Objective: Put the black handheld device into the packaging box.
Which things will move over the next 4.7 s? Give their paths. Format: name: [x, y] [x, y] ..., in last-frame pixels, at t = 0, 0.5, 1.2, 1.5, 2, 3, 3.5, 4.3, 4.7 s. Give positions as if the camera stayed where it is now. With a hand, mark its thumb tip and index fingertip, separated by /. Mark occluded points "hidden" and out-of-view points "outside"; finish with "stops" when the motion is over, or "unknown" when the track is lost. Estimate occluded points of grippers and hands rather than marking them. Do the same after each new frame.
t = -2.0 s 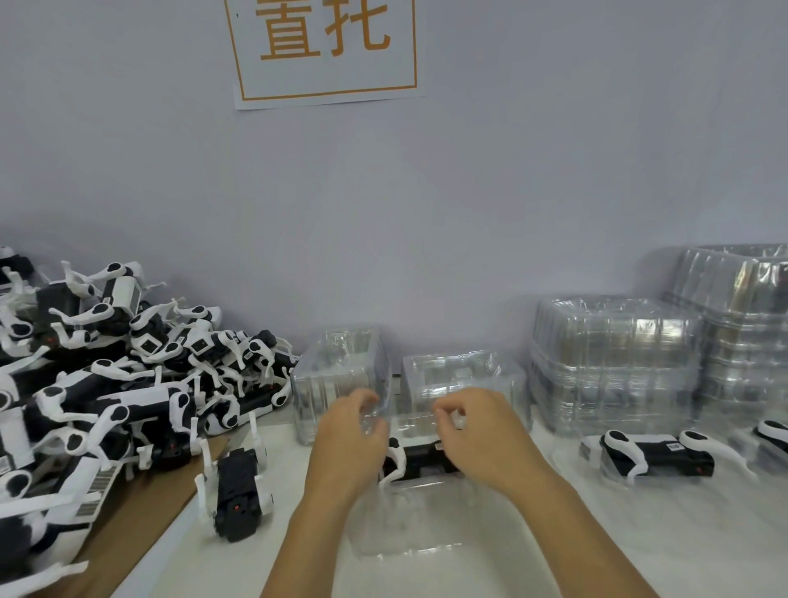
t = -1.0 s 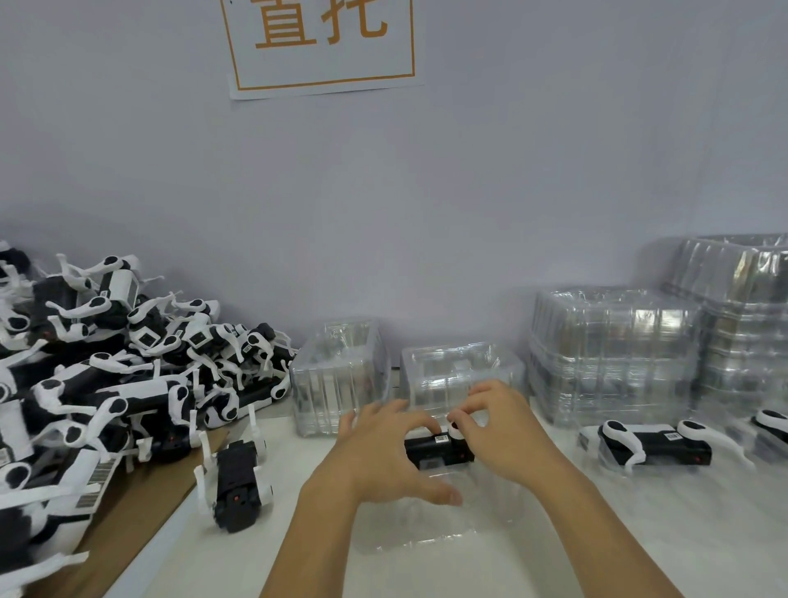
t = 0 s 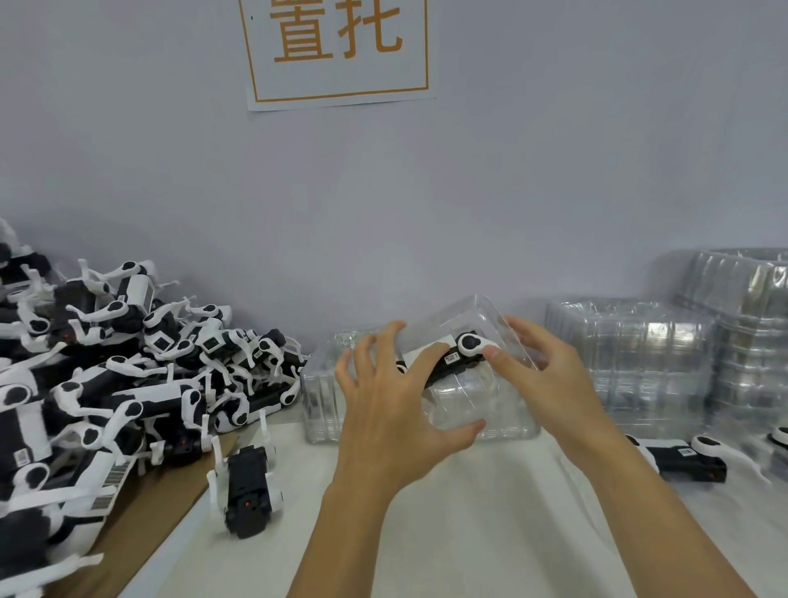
black and white robot dog toy: [442, 358] [443, 356] [364, 324] [373, 335] [374, 340] [387, 341] [415, 356] [440, 366] [442, 367]
clear plastic packaging tray: [453, 372] [455, 369] [347, 336] [358, 342] [363, 346] [373, 347] [404, 356] [426, 370] [428, 371]
left hand: [486, 420]/[448, 344] [484, 416]/[444, 348] [316, 325]/[363, 330] [316, 336]/[376, 339] [321, 342]/[384, 349] [331, 339]/[394, 345] [366, 341]/[405, 349] [388, 348]/[426, 356] [393, 352]/[429, 360]
right hand: [484, 344]/[493, 316] [485, 341]/[496, 307] [439, 359]/[427, 343] [404, 375]/[401, 354] [401, 381]/[394, 360] [411, 382]/[408, 366] [446, 331]/[445, 309] [458, 329]/[450, 324] [458, 329]/[455, 324]

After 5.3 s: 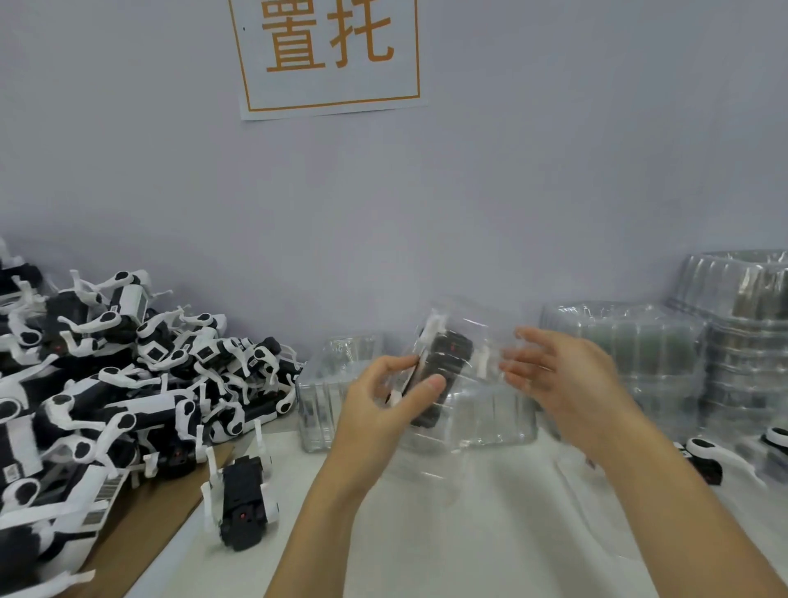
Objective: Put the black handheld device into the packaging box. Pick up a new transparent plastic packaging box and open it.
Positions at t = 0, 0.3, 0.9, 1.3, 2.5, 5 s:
black and white robot dog toy: [437, 370] [453, 388] [463, 361] [444, 369] [524, 355] hidden
clear plastic packaging tray: [446, 388] [461, 399] [470, 378] [452, 384] [519, 368] hidden
left hand: [442, 384]/[428, 363] [493, 449]/[457, 377] [426, 364]/[382, 333] [394, 374]/[399, 392] [535, 457]/[499, 332] unknown
right hand: [530, 338]/[512, 332] [501, 320]/[500, 350] [509, 322]/[529, 298] [499, 331]/[521, 304] [577, 325]/[559, 343] unknown

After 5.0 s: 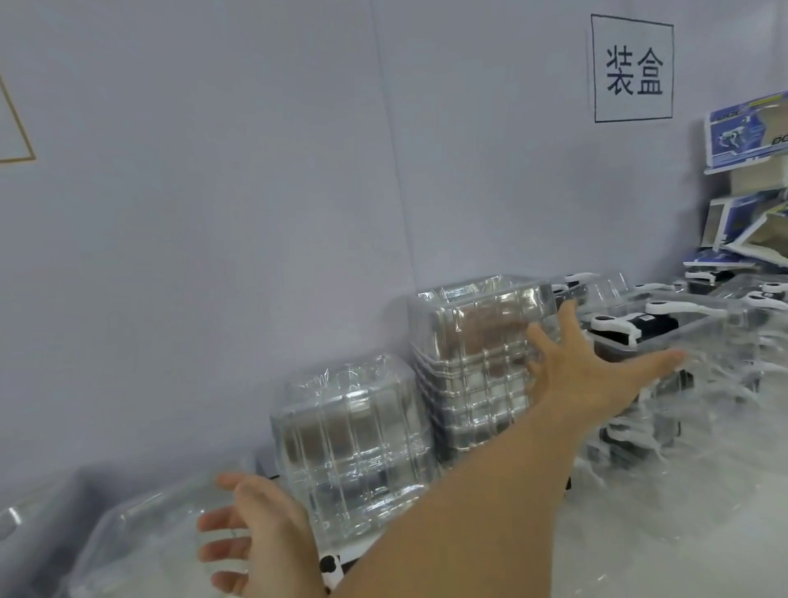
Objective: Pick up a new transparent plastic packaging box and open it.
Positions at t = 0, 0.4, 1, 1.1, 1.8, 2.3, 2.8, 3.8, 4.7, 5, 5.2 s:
short stack of clear plastic trays: [166, 543] [166, 543] [166, 543] [166, 543] [122, 569] [68, 556] [68, 561] [68, 559] outside outside [29, 558]
clear plastic packaging tray: hidden hidden hidden hidden hidden hidden hidden hidden [103, 533] [232, 474] [249, 410]

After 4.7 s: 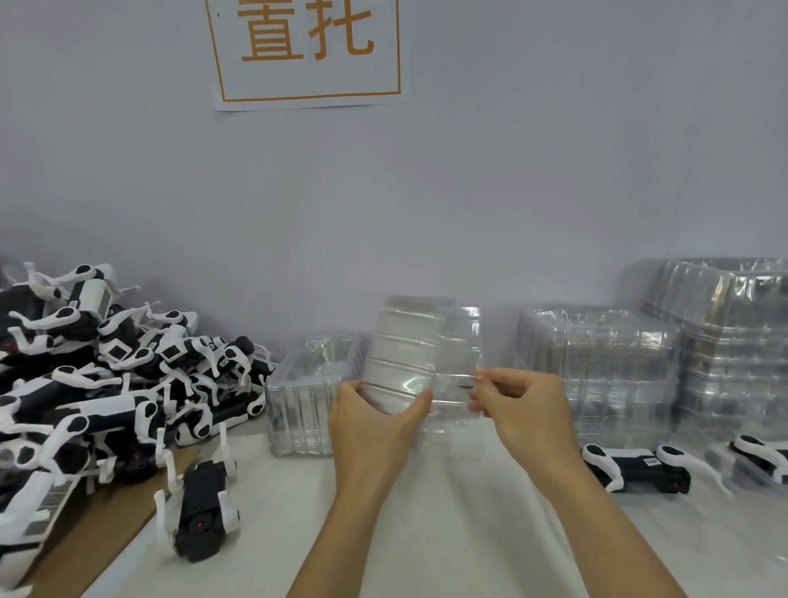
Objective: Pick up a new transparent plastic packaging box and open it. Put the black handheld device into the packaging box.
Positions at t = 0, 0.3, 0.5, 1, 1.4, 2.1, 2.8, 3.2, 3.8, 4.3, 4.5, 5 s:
short stack of clear plastic trays: [404, 358] [400, 358] [414, 366] [450, 427] [456, 429] [422, 400] stops
clear plastic packaging tray: [453, 367] [542, 358] [566, 314] [560, 319] [545, 323] [505, 324] [403, 375] [384, 421] [396, 481] [401, 501] [396, 511] [396, 511]
black and white robot dog toy: [199, 507] [199, 507] [199, 507] [199, 507] [199, 507] [199, 507] [199, 507] [199, 507] [199, 507] [218, 495] [225, 491] [244, 480]
left hand: [429, 389]/[379, 390] [426, 389]/[376, 391] [439, 403]/[387, 394] [463, 469]/[441, 408] [451, 420]/[423, 460] [409, 334]/[436, 363] [329, 371]/[321, 379] [333, 376]/[321, 366] [230, 383]/[238, 366] [246, 468]/[223, 449] [230, 471]/[202, 455] [203, 435]/[207, 407]
right hand: [477, 381]/[468, 374] [597, 358]/[577, 336] [636, 349]/[621, 318] [625, 365]/[618, 322] [610, 362]/[600, 321] [557, 381]/[546, 344] [493, 380]/[481, 369] [464, 376]/[463, 386] [458, 408]/[467, 428] [463, 419]/[473, 443] [459, 419]/[464, 436] [454, 414]/[452, 417]

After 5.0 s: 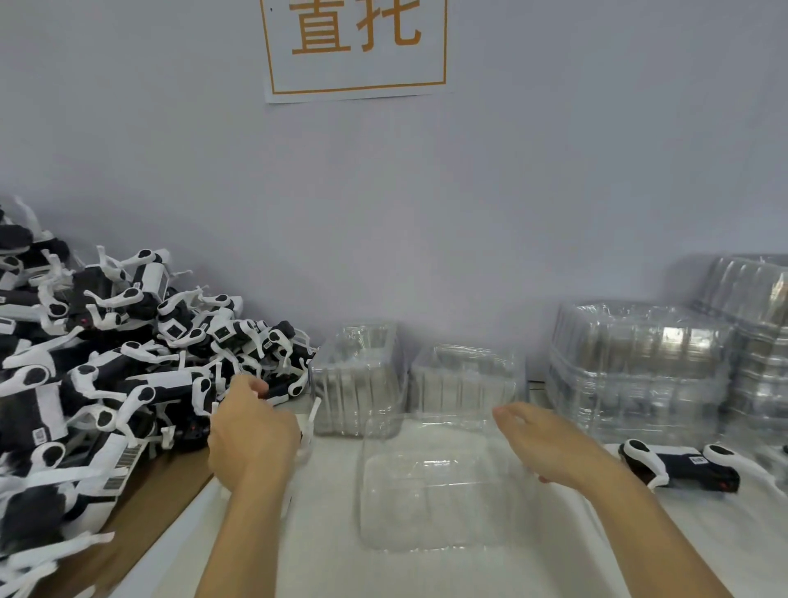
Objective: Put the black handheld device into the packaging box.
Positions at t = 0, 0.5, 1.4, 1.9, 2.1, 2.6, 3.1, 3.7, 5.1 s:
black and white robot dog toy: [291, 454] [404, 375] [446, 369] [435, 373] [452, 374] [443, 403] [435, 439] [439, 445] [437, 455]
left hand: [256, 410]/[260, 384] [360, 333]/[355, 323] [421, 346]/[427, 322] [409, 342]/[403, 334] [370, 361]/[372, 354] [374, 414]/[380, 409] [379, 416]/[390, 429] [385, 413]/[395, 416] [384, 442]/[392, 436]
right hand: [494, 403]/[490, 406] [444, 361]/[429, 353] [432, 390]/[441, 342] [447, 391]/[442, 353] [461, 389]/[459, 355] [456, 414]/[447, 382] [445, 443]/[440, 427] [445, 453]/[444, 414] [447, 461]/[442, 424]

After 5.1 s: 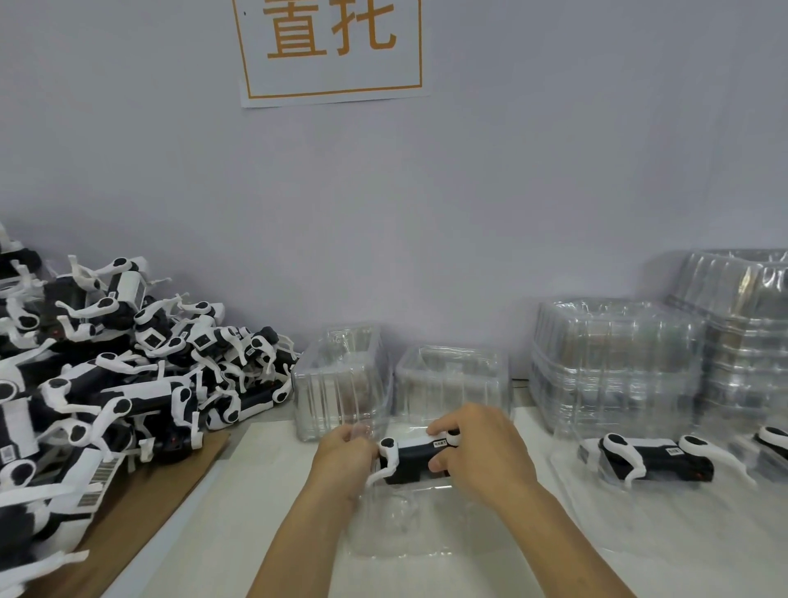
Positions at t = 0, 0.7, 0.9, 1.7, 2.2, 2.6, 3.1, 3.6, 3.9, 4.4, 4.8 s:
black and white robot dog toy: [421, 457] [409, 454] [408, 456] [405, 459] [428, 456] [428, 456] [428, 456] [413, 458] [414, 458] [414, 459] [425, 454]
left hand: [369, 446]/[377, 439] [365, 445]/[376, 438] [370, 452]/[376, 439] [386, 433]/[377, 425] [380, 429]/[365, 417] [379, 429]/[366, 417] [382, 430]/[369, 421] [383, 446]/[379, 433] [373, 440]/[378, 434] [375, 442]/[377, 437] [373, 436]/[375, 427]
right hand: [431, 463]/[426, 426] [368, 442]/[381, 430] [384, 437]/[385, 423] [397, 433]/[382, 436] [459, 419]/[455, 397] [458, 427]/[467, 437] [463, 429]/[472, 440] [387, 440]/[383, 422] [387, 441]/[379, 428] [398, 439]/[395, 457] [456, 423]/[434, 416]

